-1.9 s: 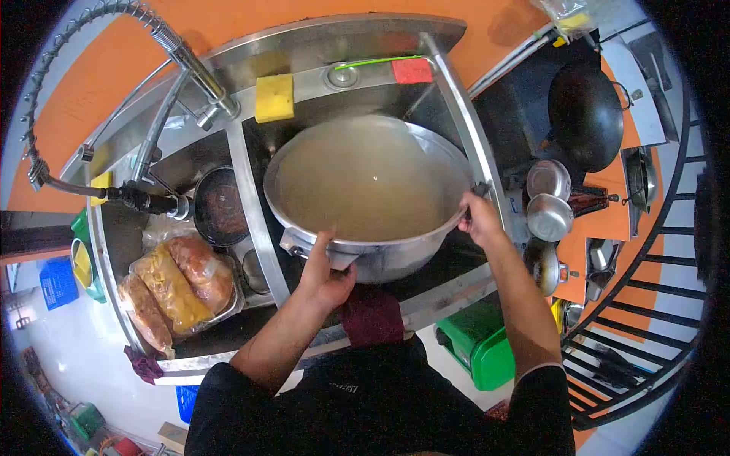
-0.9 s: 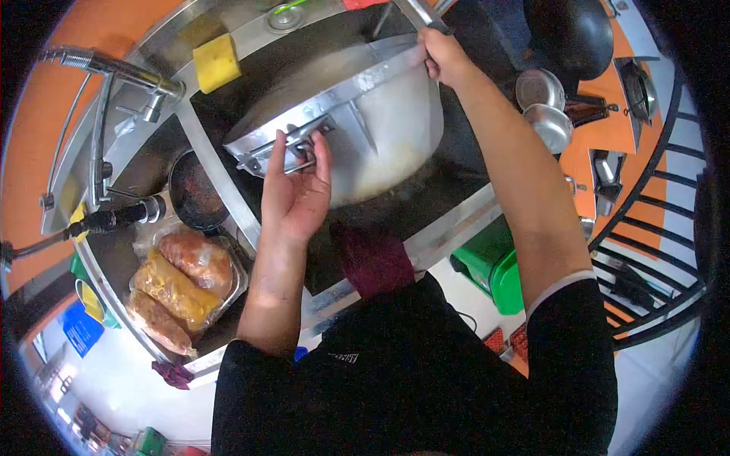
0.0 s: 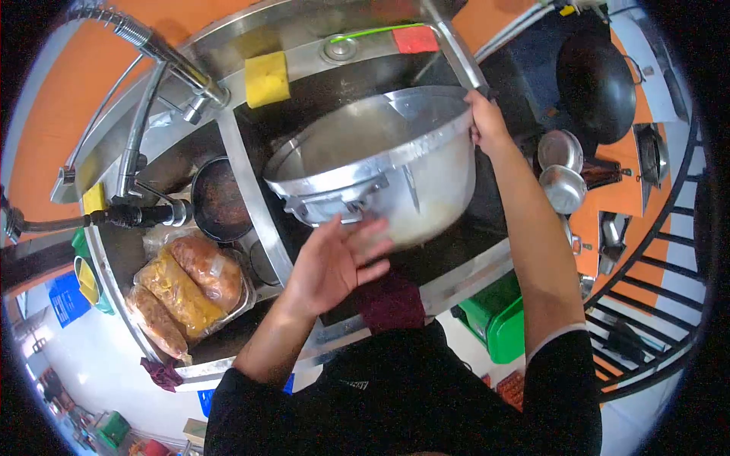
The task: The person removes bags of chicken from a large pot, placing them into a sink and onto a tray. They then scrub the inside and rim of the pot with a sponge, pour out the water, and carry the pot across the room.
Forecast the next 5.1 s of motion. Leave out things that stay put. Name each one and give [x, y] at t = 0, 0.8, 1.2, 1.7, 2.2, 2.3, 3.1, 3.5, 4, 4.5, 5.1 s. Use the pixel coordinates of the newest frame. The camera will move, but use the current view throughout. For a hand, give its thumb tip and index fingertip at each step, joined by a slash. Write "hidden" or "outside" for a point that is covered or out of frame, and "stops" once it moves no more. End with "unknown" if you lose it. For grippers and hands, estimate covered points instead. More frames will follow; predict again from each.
large aluminium pot: [374, 165] [366, 170] [373, 170] [377, 186] [361, 160] [359, 161] [334, 174] [331, 171] [334, 171] [332, 165] [344, 172]
black scouring pad: [484, 92] [464, 142] [460, 216] [453, 208] [440, 184] [442, 184] [348, 168] [321, 233] [309, 198] [332, 164] [316, 173]
left hand: [333, 213]/[374, 217] [353, 246]/[349, 229] [358, 240]/[358, 228] [375, 247]/[368, 229] [353, 223]/[356, 210] [351, 224]/[353, 209] [355, 213]/[357, 182] [349, 209]/[355, 181] [356, 209]/[361, 179] [352, 208]/[358, 178] [356, 239]/[356, 227]
right hand: [466, 93]/[468, 109] [447, 141]/[446, 133] [452, 217]/[446, 189] [452, 221]/[446, 186] [430, 184]/[433, 164] [431, 185]/[434, 163] [359, 171]/[349, 161] [321, 230]/[322, 229] [316, 199]/[317, 200] [332, 177]/[336, 171] [317, 189]/[325, 166]

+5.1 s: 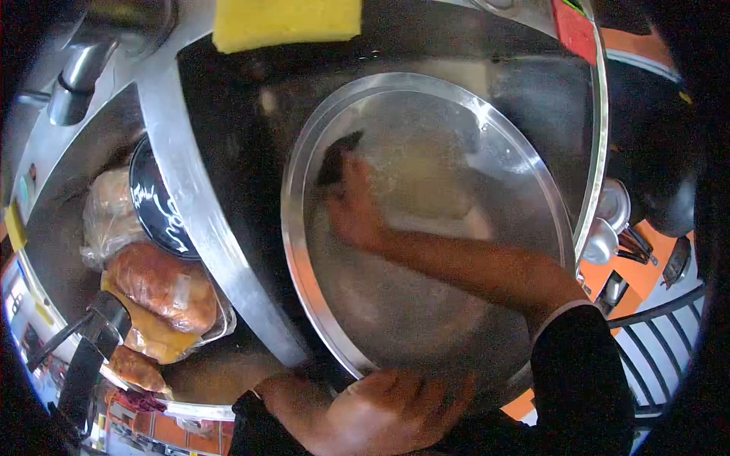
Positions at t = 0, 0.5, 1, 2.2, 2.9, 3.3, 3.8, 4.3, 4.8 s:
large aluminium pot: [424, 234] [437, 235] [417, 251] [447, 257] [446, 269] [443, 285] [441, 282] [435, 282] [438, 288]
black scouring pad: [338, 160] [307, 238] [354, 335] [431, 352] [469, 254] [467, 337] [422, 356] [430, 349] [402, 359]
left hand: [444, 406]/[448, 392] [427, 411]/[446, 397] [424, 412]/[442, 388] [415, 409]/[435, 394] [420, 403]/[436, 390] [419, 403]/[439, 386] [422, 397]/[442, 385] stops
right hand: [336, 186]/[355, 151] [310, 248]/[309, 238] [366, 342]/[366, 336] [440, 353]/[430, 344] [461, 285]/[453, 275] [481, 346]/[480, 341] [439, 348]/[431, 347] [435, 346]/[427, 341] [417, 374]/[392, 364]

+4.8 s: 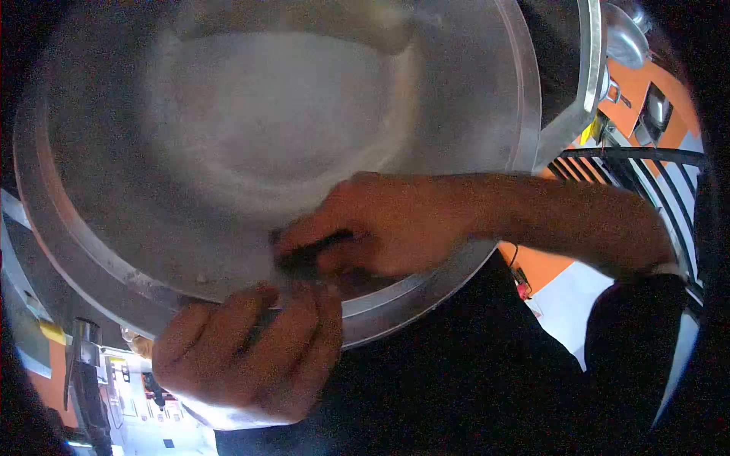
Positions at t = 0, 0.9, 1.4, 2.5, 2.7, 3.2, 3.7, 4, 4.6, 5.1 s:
large aluminium pot: [277, 125] [285, 82] [245, 81] [231, 67] [230, 68] [234, 65] [229, 45] [244, 30] [222, 38] [229, 48]
black scouring pad: [302, 253] [409, 76] [414, 35] [107, 45] [110, 26] outside outside outside outside outside
left hand: [317, 324]/[331, 299] [311, 337]/[321, 318] [307, 342]/[322, 320] [311, 343]/[320, 328] [315, 344]/[323, 325] [311, 345]/[325, 322] [320, 349]/[313, 340] [319, 343]/[331, 323] [315, 337]/[310, 328] [311, 333]/[312, 322]
right hand: [336, 272]/[289, 264] [415, 116]/[402, 109] [419, 76]/[412, 69] [115, 50]/[127, 27] [115, 27]/outside outside outside outside outside outside

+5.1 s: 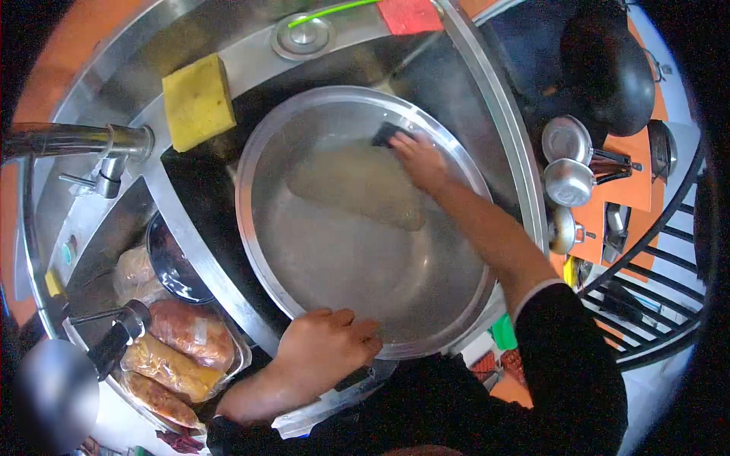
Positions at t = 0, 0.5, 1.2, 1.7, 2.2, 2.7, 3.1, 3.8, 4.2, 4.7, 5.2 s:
large aluminium pot: [365, 222] [377, 224] [398, 233] [405, 239] [402, 246] [397, 250] [398, 257] [369, 247] [364, 259] [371, 236] [420, 316]
black scouring pad: [389, 135] [354, 138] [469, 253] [455, 258] [484, 263] [449, 329] [435, 342] [503, 276] [500, 265] [496, 282] [584, 335]
left hand: [359, 351]/[360, 346] [362, 356]/[372, 343] [348, 352]/[365, 342] [346, 356]/[369, 342] [346, 356]/[365, 347] [347, 358]/[366, 350] [344, 358]/[373, 336] [241, 275]/[250, 248] unknown
right hand: [407, 165]/[399, 149] [373, 156]/[362, 145] [484, 265]/[477, 262] [468, 260]/[456, 256] [495, 258]/[484, 252] [455, 339]/[449, 320] [434, 340]/[437, 331] [464, 291]/[492, 265] [458, 285]/[485, 255] [463, 300]/[486, 274] [535, 357]/[570, 332]

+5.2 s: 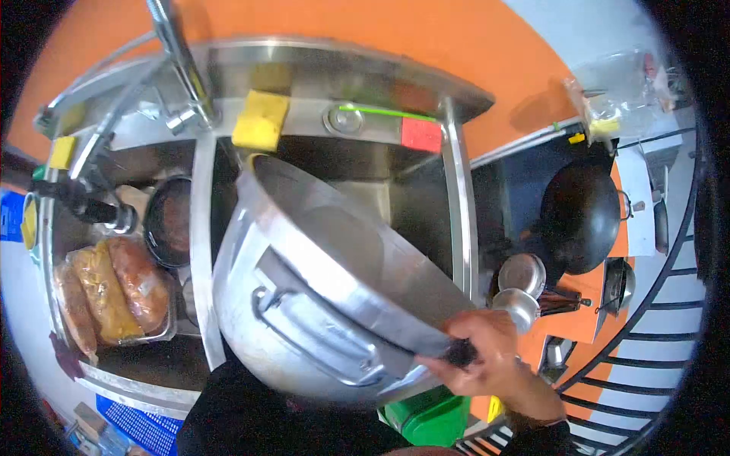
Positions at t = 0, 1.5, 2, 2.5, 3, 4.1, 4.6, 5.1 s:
large aluminium pot: [336, 285] [496, 386] outside outside outside outside outside hidden
black scouring pad: [460, 352] hidden [589, 446] hidden hidden hidden hidden hidden
right hand: [415, 363]/[445, 341] [550, 320]/[541, 307] outside/[586, 454] unknown

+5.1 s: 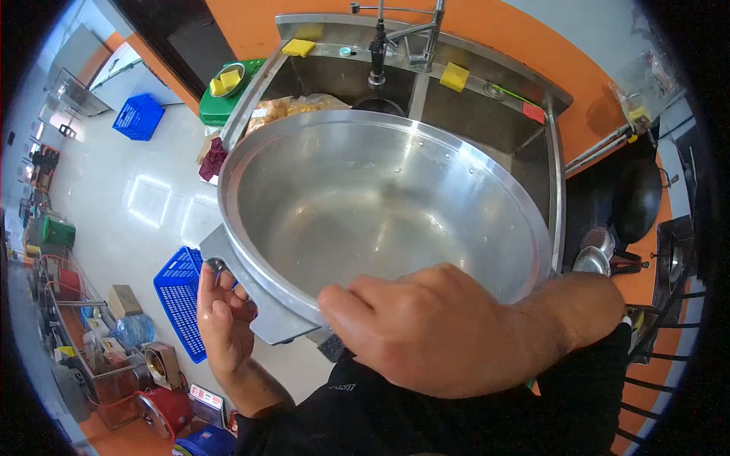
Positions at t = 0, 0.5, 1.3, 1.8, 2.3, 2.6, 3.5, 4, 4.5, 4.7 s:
large aluminium pot: [379, 228] [415, 226] [408, 250] [389, 256] [389, 260] [390, 263] [393, 282] [393, 290] [390, 290] [387, 284]
black scouring pad: [333, 347] [351, 369] [370, 391] [402, 221] [370, 239] [392, 223] [437, 241] [456, 308] [584, 142] hidden
left hand: [212, 298]/[218, 256] [242, 305]/[251, 299] [262, 339]/[266, 341] [283, 342]/[273, 324] [287, 343]/[276, 325] [283, 347]/[274, 330] [284, 352]/[274, 339] stops
right hand: [360, 329]/[365, 314] [381, 350]/[390, 339] [382, 375]/[389, 368] [412, 226]/[406, 219] [375, 249]/[374, 238] [403, 226]/[399, 217] [455, 230]/[452, 232] [458, 307]/[450, 315] [559, 176]/[557, 180] [553, 180]/[548, 177]

